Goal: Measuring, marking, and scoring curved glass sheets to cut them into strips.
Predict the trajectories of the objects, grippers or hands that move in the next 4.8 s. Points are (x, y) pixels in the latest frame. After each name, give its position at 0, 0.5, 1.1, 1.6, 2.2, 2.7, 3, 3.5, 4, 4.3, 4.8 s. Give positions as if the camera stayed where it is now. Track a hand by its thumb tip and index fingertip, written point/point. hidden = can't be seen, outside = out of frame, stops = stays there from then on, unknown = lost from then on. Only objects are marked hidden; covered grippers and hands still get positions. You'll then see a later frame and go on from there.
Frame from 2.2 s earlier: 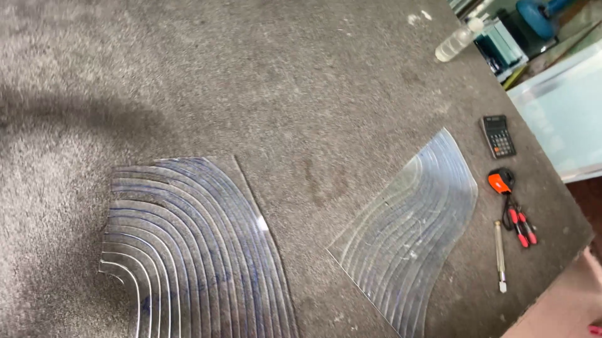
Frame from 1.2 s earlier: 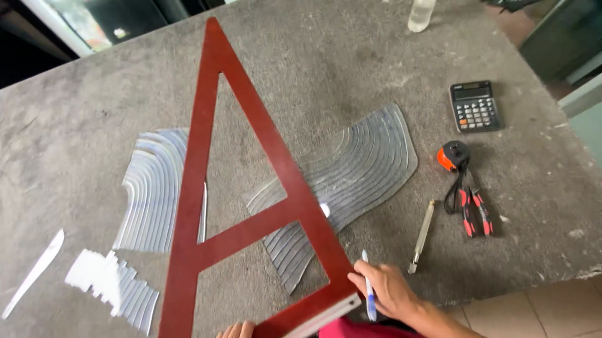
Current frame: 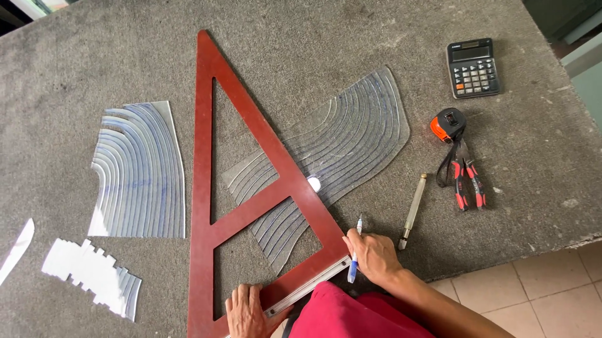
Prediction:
red triangular set square: (249, 210) (249, 211) (252, 210) (253, 210) (240, 213) (235, 205) (233, 204) (238, 202) (240, 202) (239, 205) (242, 213)
white and blue marker pen: (356, 251) (357, 252) (361, 253) (364, 253) (328, 184) (286, 149) (283, 148) (303, 176) (331, 214) (340, 222) (338, 218)
left hand: (294, 308)/(260, 288) (291, 308)/(262, 290) (293, 310)/(266, 288) (299, 309)/(268, 289) (314, 228)/(283, 175) (311, 232)/(284, 175) (311, 229)/(284, 174) (313, 226)/(287, 173) (313, 224)/(286, 170) (316, 222)/(283, 168) (321, 224)/(288, 171)
right hand: (346, 238)/(354, 245) (345, 240)/(355, 246) (348, 244)/(358, 246) (349, 245)/(360, 247) (315, 177)/(316, 174) (283, 147)/(281, 142) (280, 146)/(278, 143) (299, 175)/(299, 171) (324, 212)/(322, 211) (337, 224)/(334, 217) (328, 221)/(328, 214)

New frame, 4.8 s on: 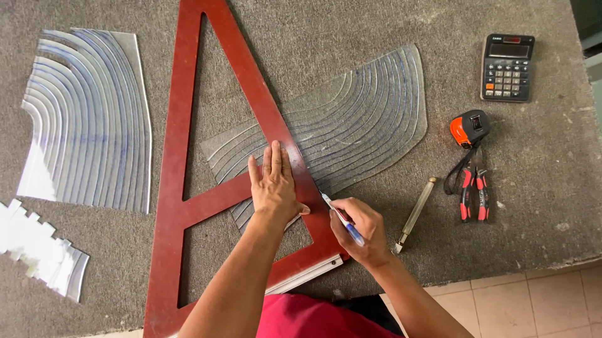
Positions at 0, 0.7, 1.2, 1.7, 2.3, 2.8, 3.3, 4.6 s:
red triangular set square: (226, 195) (221, 204) (222, 184) outside (231, 7) stops
white and blue marker pen: (343, 220) (404, 261) (420, 273) (437, 247) (348, 34) (341, 21) stops
brass-capped glass cutter: (416, 213) (416, 213) (416, 213) (416, 213) (416, 213) (416, 213) (452, 244) (358, 233)
left hand: (310, 212)/(282, 149) (264, 304)/(249, 277) (234, 314)/(218, 288) (246, 80)/(228, 64) (238, 69)/(217, 43) (263, 258)/(236, 232) (312, 258)/(292, 221) (338, 254)/(318, 216)
right hand: (327, 218)/(327, 209) (393, 260)/(391, 248) (407, 272)/(412, 264) (418, 258)/(413, 249) (351, 49)/(344, 30) (424, 203)/(441, 208) (439, 243)/(441, 239) (345, 219)/(346, 223)

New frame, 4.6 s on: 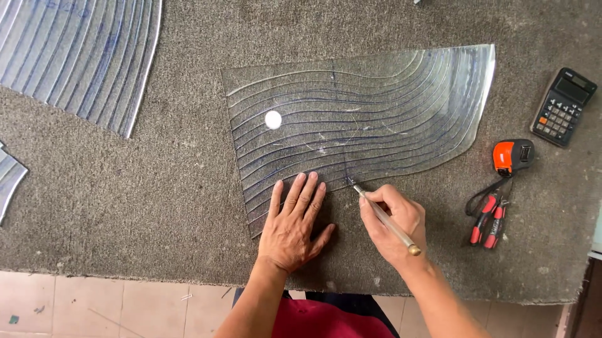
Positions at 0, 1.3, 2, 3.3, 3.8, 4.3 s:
brass-capped glass cutter: (384, 217) (378, 71) (365, 82) (359, 83) (359, 82) (368, 82)
left hand: (332, 228)/(324, 184) (312, 95)/(284, 54) (302, 102)/(280, 65) (299, 97)/(280, 61) stops
right hand: (365, 198)/(365, 202) (354, 52)/(359, 58) (343, 65)/(345, 72) (339, 68)/(344, 77) (341, 65)/(342, 75) (347, 68)/(349, 77)

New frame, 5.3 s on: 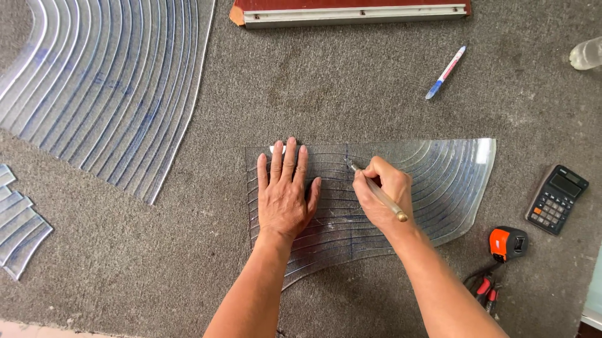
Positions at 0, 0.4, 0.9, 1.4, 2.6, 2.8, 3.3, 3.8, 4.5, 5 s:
brass-capped glass cutter: (377, 192) (399, 149) (381, 147) (395, 140) (372, 176) (377, 171) (380, 166) (380, 169) (409, 189) (411, 177)
flared glass piece: hidden hidden (287, 149) (285, 144) (267, 127) stops
blade-shaped glass piece: hidden hidden (371, 152) (377, 151) (377, 139) stops
narrow arched glass strip: hidden hidden hidden hidden (283, 168) (284, 167) (285, 168) (280, 167) (269, 143) (274, 139)
narrow J-curved glass strip: hidden hidden hidden hidden (369, 175) (371, 174) (380, 171) (384, 174) (365, 173) (368, 165)
left hand: (318, 180)/(303, 146) (299, 162)/(294, 137) (298, 156)/(289, 147) (318, 140)/(294, 149) (301, 169)/(292, 165) (310, 175)/(300, 165) (317, 169)/(305, 170) (314, 156)/(297, 170) (319, 157)/(309, 137) (346, 163)/(343, 126)
right hand: (361, 173)/(365, 184) (387, 140)/(380, 139) (361, 149)/(366, 148) (358, 131)/(376, 150) (351, 165)/(355, 169) (348, 168)/(358, 168) (349, 163)/(363, 173) (348, 167)/(365, 177) (386, 177)/(389, 170) (391, 165)/(389, 167)

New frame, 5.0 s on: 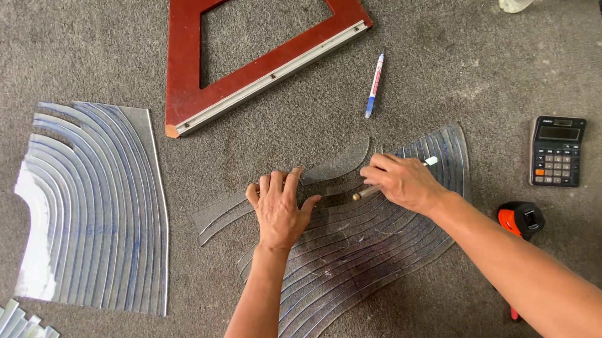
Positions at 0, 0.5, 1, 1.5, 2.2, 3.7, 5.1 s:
brass-capped glass cutter: (395, 179) (392, 146) (385, 146) (371, 237) (353, 240) (377, 210) (354, 213)
narrow arched glass strip: hidden hidden hidden (272, 238) (272, 238) (281, 222) (247, 235)
left hand: (321, 199)/(299, 170) (325, 196)/(305, 171) (326, 196)/(302, 165) (310, 253)/(285, 226) (309, 247)/(290, 223) (306, 222)/(291, 215) (275, 223)/(256, 222)
right hand: (371, 176)/(369, 179) (381, 163)/(382, 150) (376, 156)/(380, 151) (342, 236)/(343, 231) (326, 224)/(336, 232) (358, 206)/(350, 197) (327, 225)/(346, 211)

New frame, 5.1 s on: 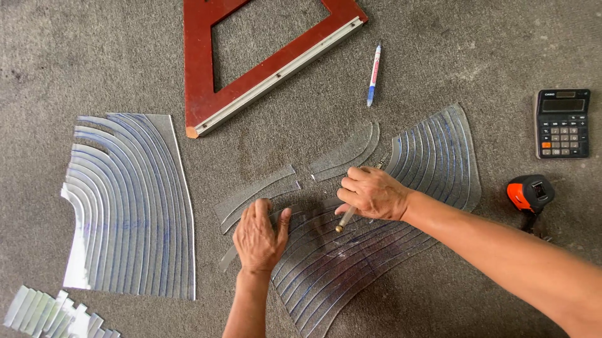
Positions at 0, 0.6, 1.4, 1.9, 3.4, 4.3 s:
brass-capped glass cutter: (360, 198) (388, 182) (403, 185) (410, 223) (364, 227) (367, 220)
narrow arched glass strip: (261, 223) (254, 229) (254, 229) (257, 208) (262, 207) (262, 207)
narrow J-curved glass strip: (362, 187) (360, 183) (357, 170) stops
left hand: (286, 211)/(269, 212) (307, 209)/(287, 203) (271, 226)/(248, 211) (265, 206)/(255, 202) (304, 221)/(294, 222) (305, 222)/(293, 220)
right hand: (335, 210)/(352, 196) (362, 184)/(367, 178) (372, 181)/(379, 172) (394, 214)/(386, 219) (339, 214)/(347, 221) (343, 215)/(353, 219)

